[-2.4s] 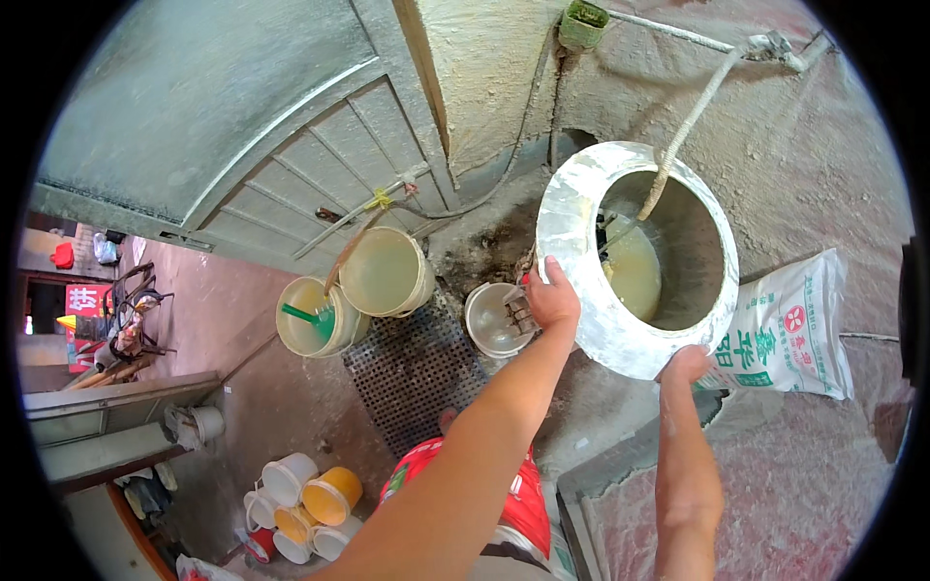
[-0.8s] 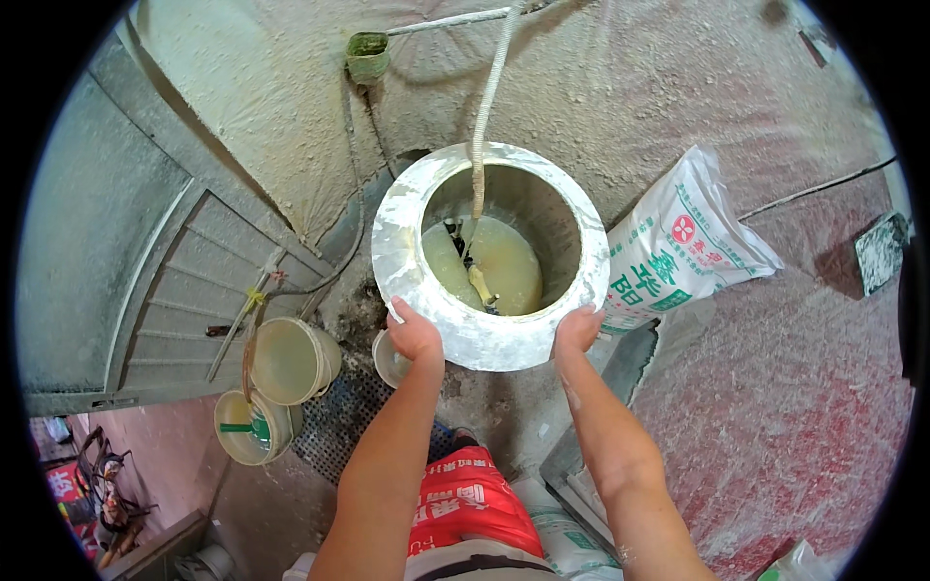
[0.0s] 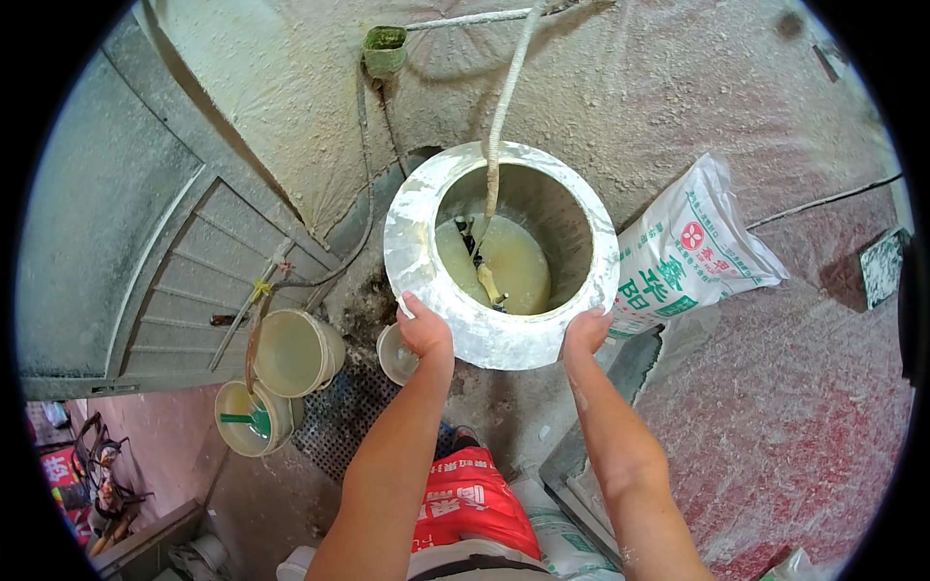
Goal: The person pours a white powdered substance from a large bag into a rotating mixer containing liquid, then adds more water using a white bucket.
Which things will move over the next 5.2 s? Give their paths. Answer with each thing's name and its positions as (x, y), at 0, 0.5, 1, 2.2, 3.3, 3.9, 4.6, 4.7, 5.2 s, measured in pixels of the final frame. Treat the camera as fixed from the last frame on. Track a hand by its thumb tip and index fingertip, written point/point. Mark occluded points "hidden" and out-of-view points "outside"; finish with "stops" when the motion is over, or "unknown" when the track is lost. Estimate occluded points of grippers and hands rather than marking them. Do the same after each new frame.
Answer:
right hand: (602, 308)/(608, 314) (602, 307)/(610, 313) (600, 308)/(607, 315) (563, 266)/(565, 236) (247, 420)/(244, 404) (244, 420)/(244, 412) (276, 426)/(281, 424) (276, 428)/(281, 426) (276, 433)/(278, 430)

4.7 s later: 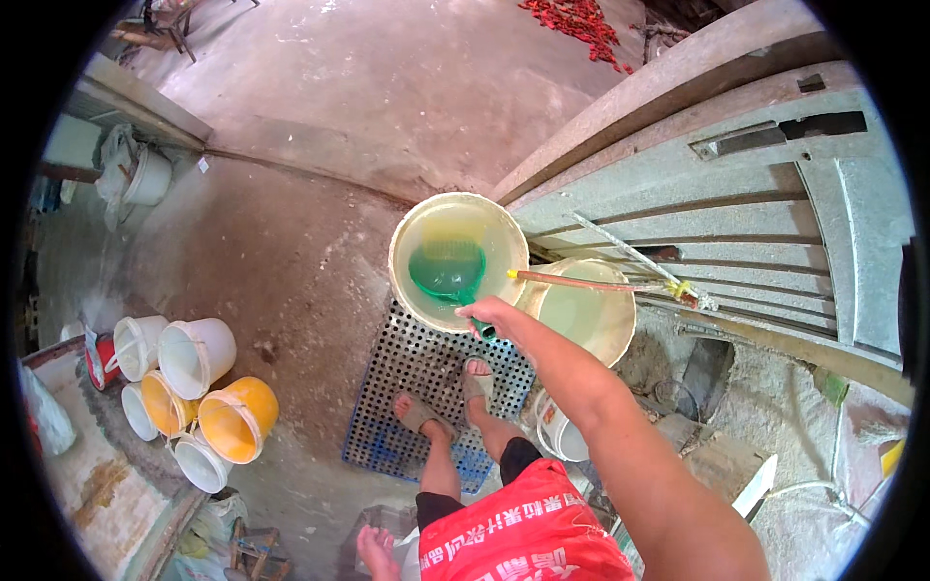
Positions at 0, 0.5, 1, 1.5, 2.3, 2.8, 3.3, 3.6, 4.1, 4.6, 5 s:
green plastic water scoop: (452, 277) (464, 269) (505, 309) (617, 360) (652, 353) (467, 274) (458, 256) stops
flour-crusted tap handle: hidden hidden hidden hidden hidden hidden hidden hidden (840, 520) (837, 508) (842, 494)
left hand: (366, 531)/(366, 526) (360, 524)/(359, 519) (339, 514)/(338, 507) (325, 506)/(324, 498) (333, 505)/(332, 499) (341, 517)/(341, 511) (319, 491)/(320, 486) (359, 480)/(366, 478) (532, 525)/(537, 521) outside outside/(460, 580)
right hand: (463, 315)/(467, 321) (475, 339)/(480, 338) (507, 406)/(510, 399) (588, 420)/(591, 423) (597, 418)/(611, 413) (470, 354)/(478, 343) (552, 428)/(555, 404) (743, 512)/(749, 502) (835, 505)/(834, 508) (842, 487)/(836, 489) (844, 483)/(847, 472)

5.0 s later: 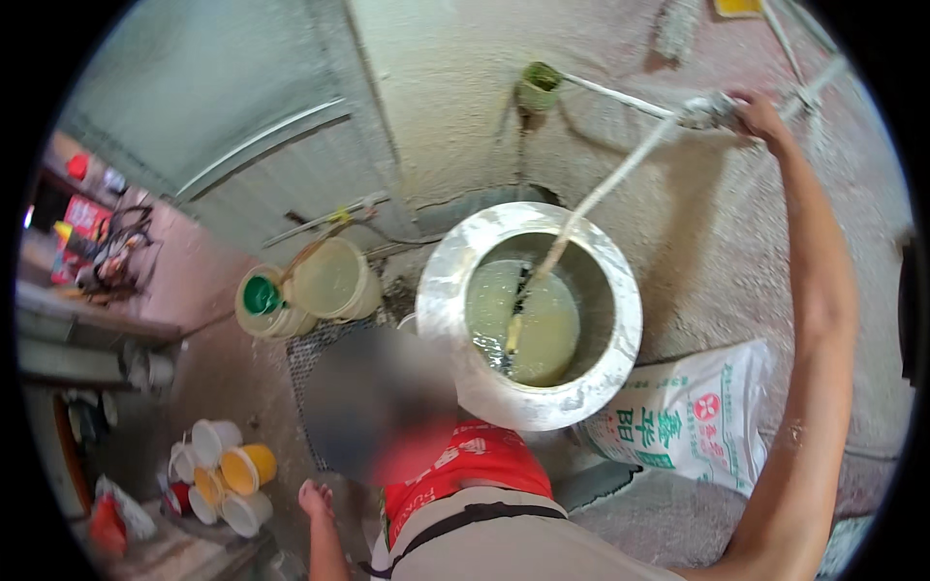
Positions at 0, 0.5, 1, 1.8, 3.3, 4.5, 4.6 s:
left hand: (310, 481)/(311, 479) (337, 500)/(338, 500) (332, 447)/(333, 446) (332, 435)/(334, 431) (333, 444)/(332, 441) (340, 440)/(339, 435) (341, 440)/(340, 435)
right hand: (736, 108)/(725, 97) (744, 132)/(749, 116) (652, 378)/(655, 373) (572, 456)/(571, 453) (563, 457)/(563, 452) stops

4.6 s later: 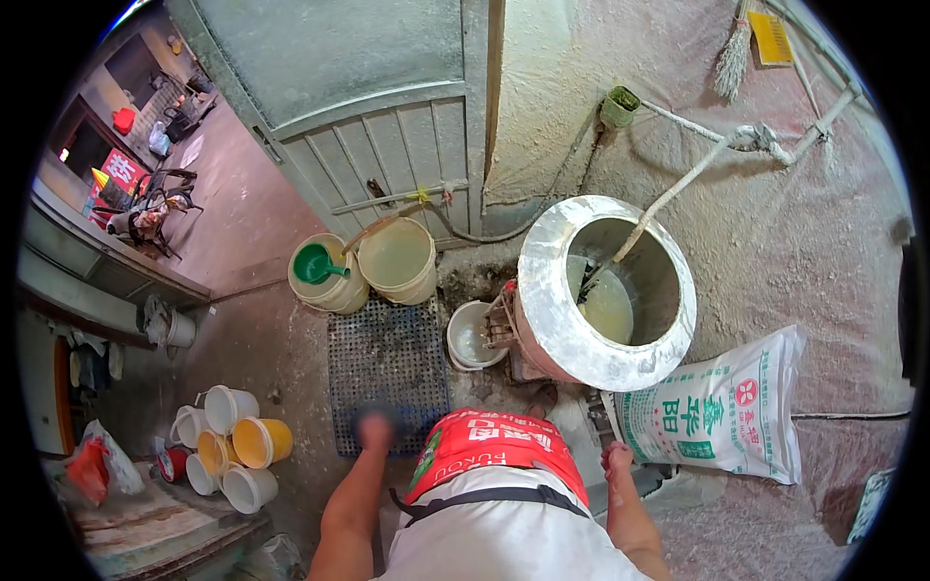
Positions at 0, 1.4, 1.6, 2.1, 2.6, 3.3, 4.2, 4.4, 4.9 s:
left hand: (380, 417)/(379, 413) (376, 408)/(378, 407) (376, 405)/(379, 404) (376, 416)/(377, 415) (415, 458)/(416, 455) (433, 439)/(431, 437) (439, 459)/(438, 460) stops
right hand: (612, 447)/(612, 442) (605, 448)/(604, 446) (605, 447)/(604, 446) (624, 426)/(622, 425) (637, 393)/(634, 392) (647, 373)/(644, 381) (649, 381)/(647, 381) stops

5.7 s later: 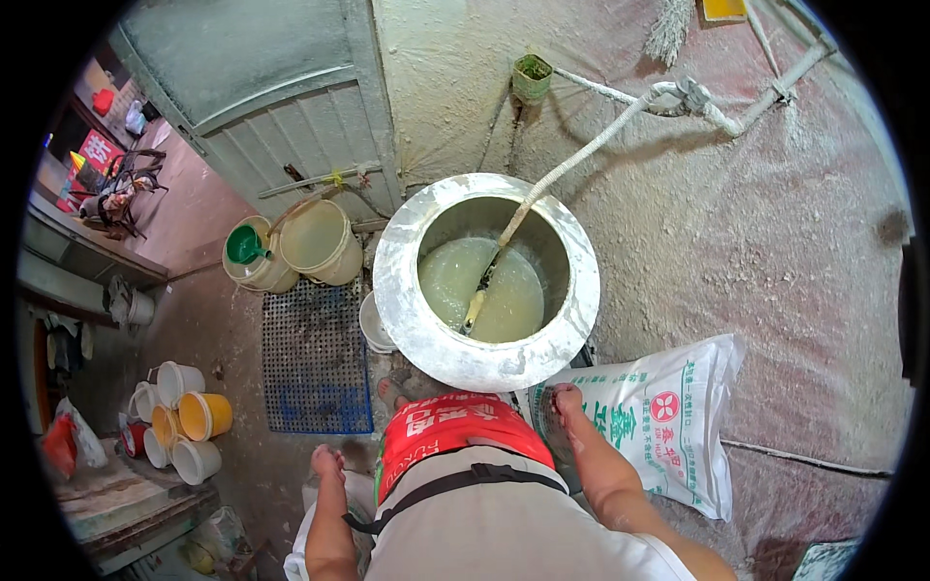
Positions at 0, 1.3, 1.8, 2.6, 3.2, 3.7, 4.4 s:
left hand: (325, 445)/(328, 446) (326, 445)/(329, 443) (326, 443)/(329, 440) (329, 443)/(331, 442) (330, 446)/(332, 444) (342, 362)/(341, 360) outside

